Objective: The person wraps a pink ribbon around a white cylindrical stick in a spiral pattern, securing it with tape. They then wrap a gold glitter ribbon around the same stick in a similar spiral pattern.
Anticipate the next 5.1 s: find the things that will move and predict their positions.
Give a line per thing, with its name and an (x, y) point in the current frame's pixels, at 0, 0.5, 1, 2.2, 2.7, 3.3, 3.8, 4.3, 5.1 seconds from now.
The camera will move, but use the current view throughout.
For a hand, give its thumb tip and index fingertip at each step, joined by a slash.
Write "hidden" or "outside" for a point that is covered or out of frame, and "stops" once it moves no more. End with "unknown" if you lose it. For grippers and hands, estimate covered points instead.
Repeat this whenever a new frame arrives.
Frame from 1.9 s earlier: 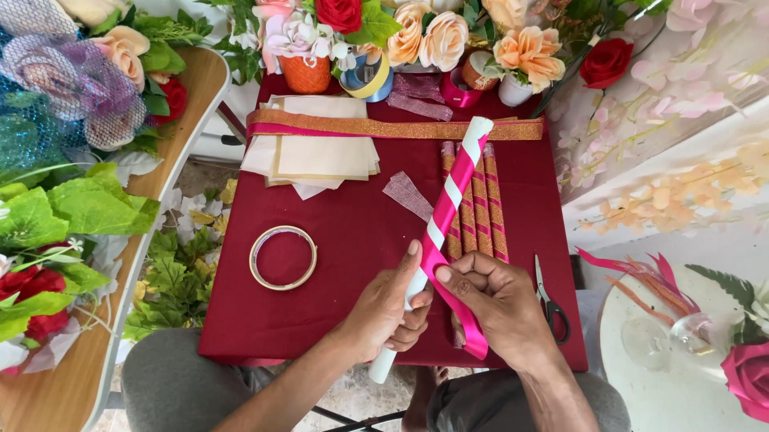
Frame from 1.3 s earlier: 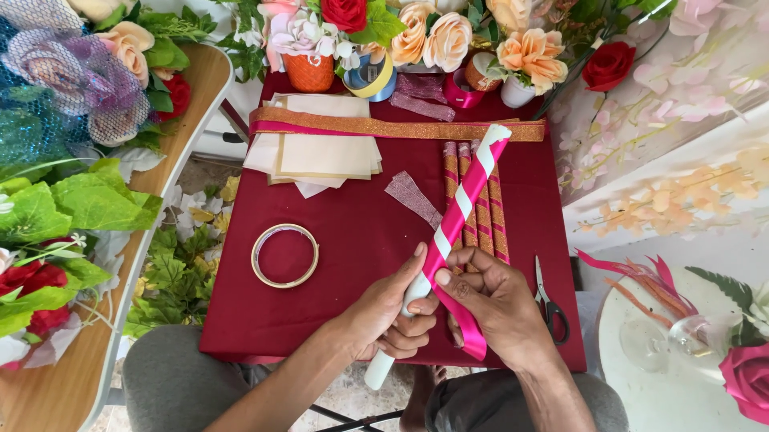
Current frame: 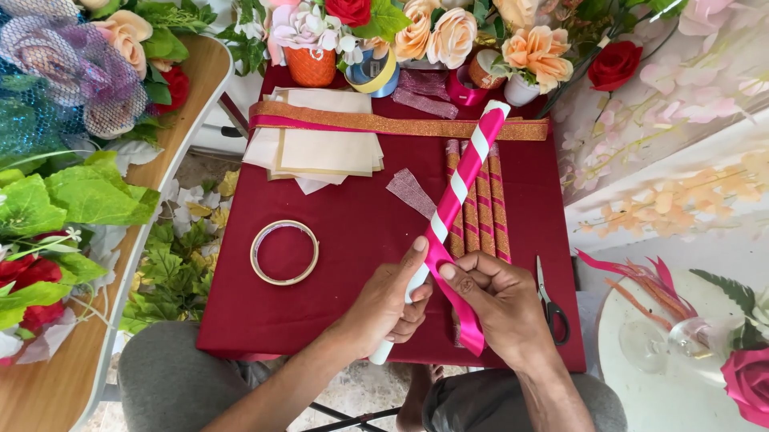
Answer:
white cylindrical stick: (437, 233) (445, 238) (447, 244) (440, 225) (438, 223) (446, 230) (454, 235) (456, 234) (444, 219)
pink satin ribbon: (448, 210) (456, 217) (458, 224) (447, 210) (445, 208) (454, 216) (461, 223) (462, 223) (447, 211)
left hand: (421, 241)/(409, 299) (426, 243)/(413, 303) (423, 248)/(406, 307) (420, 250)/(413, 302) (412, 239)/(410, 297) (423, 242)/(412, 300) (426, 246)/(413, 309) (434, 257)/(413, 309) (413, 233)/(406, 297)

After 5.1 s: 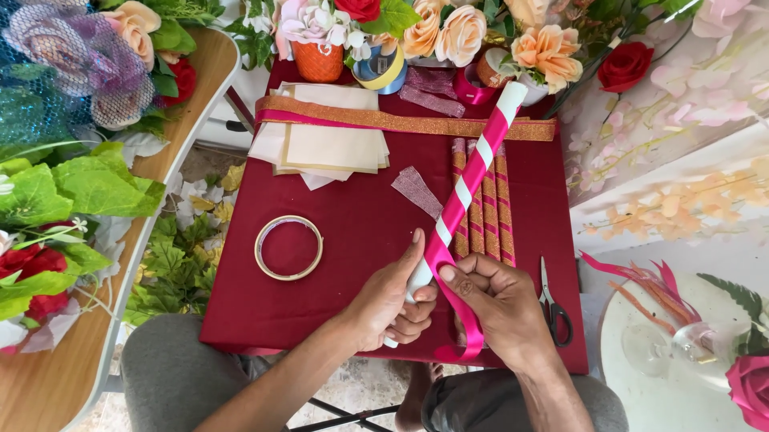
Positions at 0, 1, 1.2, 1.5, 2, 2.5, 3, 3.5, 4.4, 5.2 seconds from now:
white cylindrical stick: (451, 217) (474, 228) (471, 227) (468, 227) (455, 208) (467, 211) (473, 215) (475, 214) (456, 201) (468, 204)
pink satin ribbon: (454, 210) (477, 225) (474, 223) (470, 223) (454, 210) (462, 220) (469, 224) (470, 222) (453, 209) (463, 217)
left hand: (419, 231)/(411, 295) (441, 251)/(427, 316) (440, 256)/(412, 300) (440, 256)/(416, 303) (424, 234)/(413, 292) (430, 239)/(414, 299) (435, 241)/(423, 309) (440, 253)/(417, 305) (426, 238)/(415, 294) (428, 239)/(414, 300)
right hand: (446, 273)/(440, 289) (452, 272)/(443, 261) (452, 271)/(443, 263) (450, 272)/(445, 267) (446, 271)/(440, 284) (446, 277)/(445, 289) (446, 281)/(434, 275) (451, 271)/(450, 270) (447, 272)/(442, 284) (448, 276)/(447, 286)

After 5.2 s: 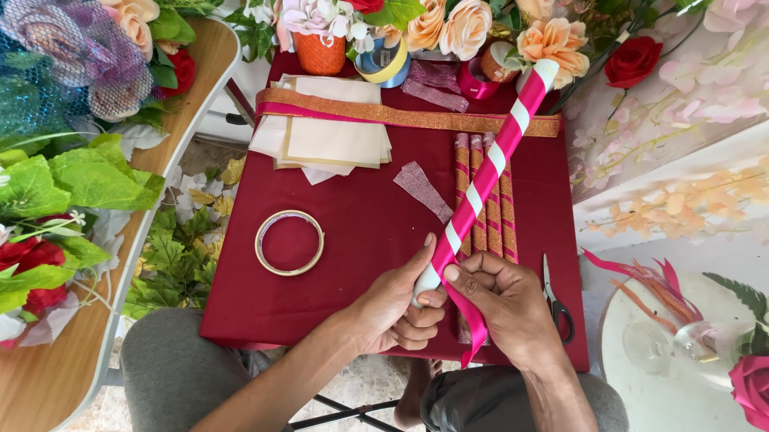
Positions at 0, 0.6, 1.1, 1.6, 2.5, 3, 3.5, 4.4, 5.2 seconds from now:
white cylindrical stick: (472, 200) (482, 203) (482, 204) (466, 197) (484, 197) (488, 195) (468, 189) (475, 188) (442, 193)
pink satin ribbon: (466, 214) (474, 217) (473, 219) (460, 210) (486, 194) (490, 192) (471, 184) (475, 188) (445, 183)
left hand: (431, 236)/(416, 297) (439, 253)/(431, 311) (440, 255)/(410, 298) (431, 241)/(408, 298) (436, 242)/(413, 304) (438, 254)/(416, 302) (428, 245)/(410, 300) (431, 237)/(416, 301) (439, 298)/(418, 297)
right hand: (450, 274)/(449, 283) (449, 272)/(442, 265) (450, 270)/(448, 269) (446, 272)/(444, 275) (447, 281)/(432, 273) (447, 273)/(444, 266) (441, 275)/(442, 266) (447, 280)/(440, 260) (430, 306)/(422, 303)

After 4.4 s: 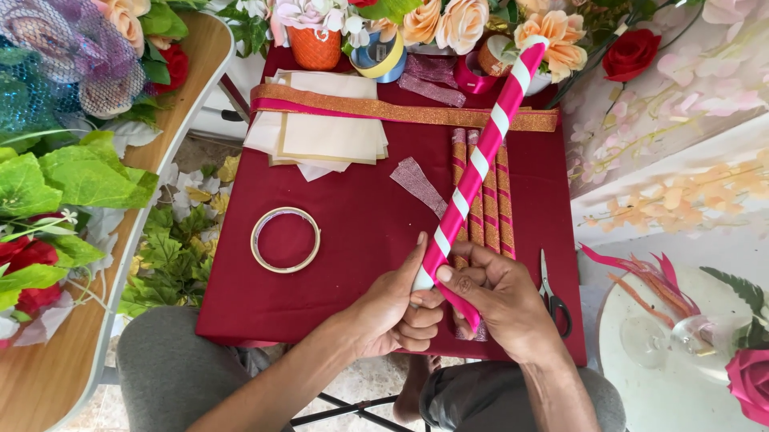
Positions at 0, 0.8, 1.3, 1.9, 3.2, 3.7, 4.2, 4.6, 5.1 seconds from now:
white cylindrical stick: (470, 184) (437, 189) (337, 158) (356, 188) (348, 223) (342, 225) (347, 234) (336, 224) (333, 226)
pink satin ribbon: (470, 184) (439, 178) (349, 170) (349, 182) (342, 221) (342, 225) (342, 232) (336, 224) (336, 227)
left hand: (426, 233)/(412, 297) (434, 294)/(413, 293) (401, 230)/(409, 222) (433, 256)/(440, 251) (426, 244)/(428, 249) (429, 257)/(431, 250) (439, 247)/(437, 251) (431, 249)/(426, 256) (431, 252)/(429, 254)
right hand: (443, 276)/(436, 256) (426, 302)/(417, 299) (485, 241)/(452, 254) (478, 242)/(466, 249) (461, 240)/(454, 256) (466, 244)/(456, 254) (462, 253)/(454, 259) (455, 247)/(447, 256) (452, 250)/(444, 255)

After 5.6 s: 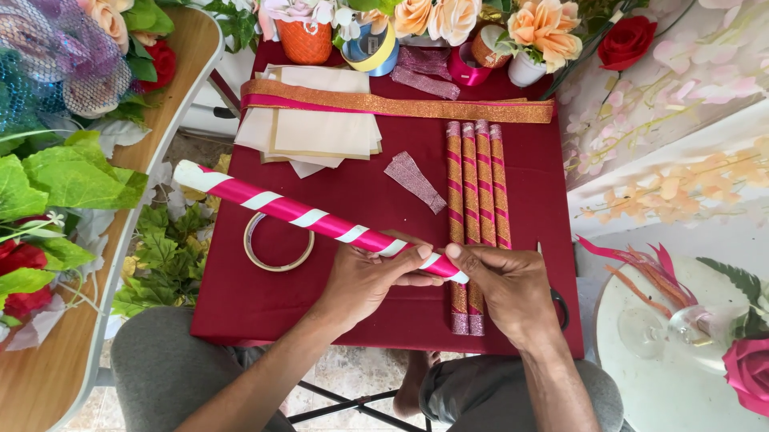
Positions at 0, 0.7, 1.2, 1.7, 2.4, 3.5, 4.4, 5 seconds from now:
white cylindrical stick: (323, 223) (317, 233) (308, 236) (310, 239) (314, 243) (345, 257) (318, 252) (315, 252)
pink satin ribbon: (329, 226) (327, 236) (322, 240) (322, 242) (314, 243) (346, 258) (332, 258) (306, 248)
left hand: (434, 251)/(434, 245) (429, 265)/(431, 251) (443, 284)/(435, 254) (442, 283)/(434, 256) (423, 279)/(421, 255) (441, 309)/(441, 287) (449, 310)/(444, 288) (454, 308)/(445, 288)
right hand: (443, 250)/(436, 248) (449, 263)/(441, 260) (445, 264)/(440, 252) (438, 265)/(432, 253) (656, 431)/(645, 429) outside (486, 317)/(489, 310) (472, 309)/(476, 306)

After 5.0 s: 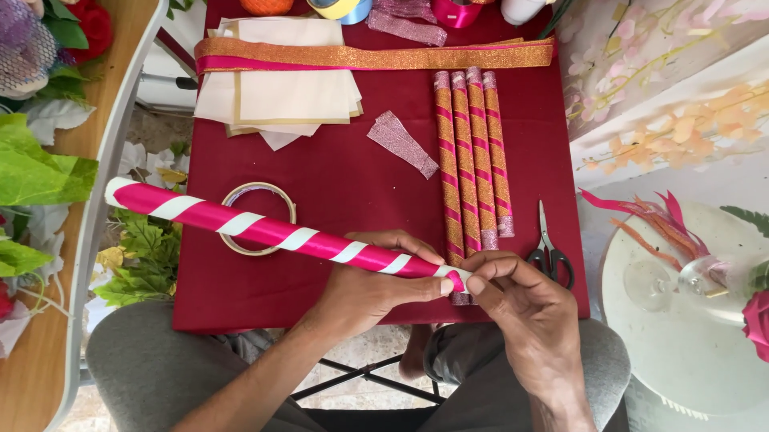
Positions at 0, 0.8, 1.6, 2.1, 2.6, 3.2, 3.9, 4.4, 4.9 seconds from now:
white cylindrical stick: (292, 238) (289, 240) (281, 246) (270, 260) (281, 253) (351, 214) (284, 257) (279, 245) (264, 261)
pink satin ribbon: (281, 234) (281, 238) (279, 246) (276, 262) (281, 253) (343, 201) (280, 249) (279, 245) (264, 256)
gold glitter ribbon: (374, 59) (374, 59) (374, 59) (374, 59) (374, 59) (374, 59) (374, 59) (373, 61) outside
small piece of tape: (455, 274) (456, 278) (452, 281) (454, 287) (460, 299) hidden hidden hidden hidden
left hand: (450, 289)/(439, 267) (454, 294)/(444, 272) (456, 297)/(447, 275) (456, 305)/(450, 280) (450, 321)/(451, 290) (269, 168)/(334, 179) (210, 136)/(255, 165) (227, 141)/(260, 166) (240, 134)/(265, 177)
right hand: (470, 286)/(475, 283) (468, 282)/(467, 278) (463, 286)/(465, 280) (463, 292)/(477, 255) (478, 282)/(461, 296) (447, 340)/(448, 326) (282, 69)/(286, 67) (249, 50)/(247, 55) outside

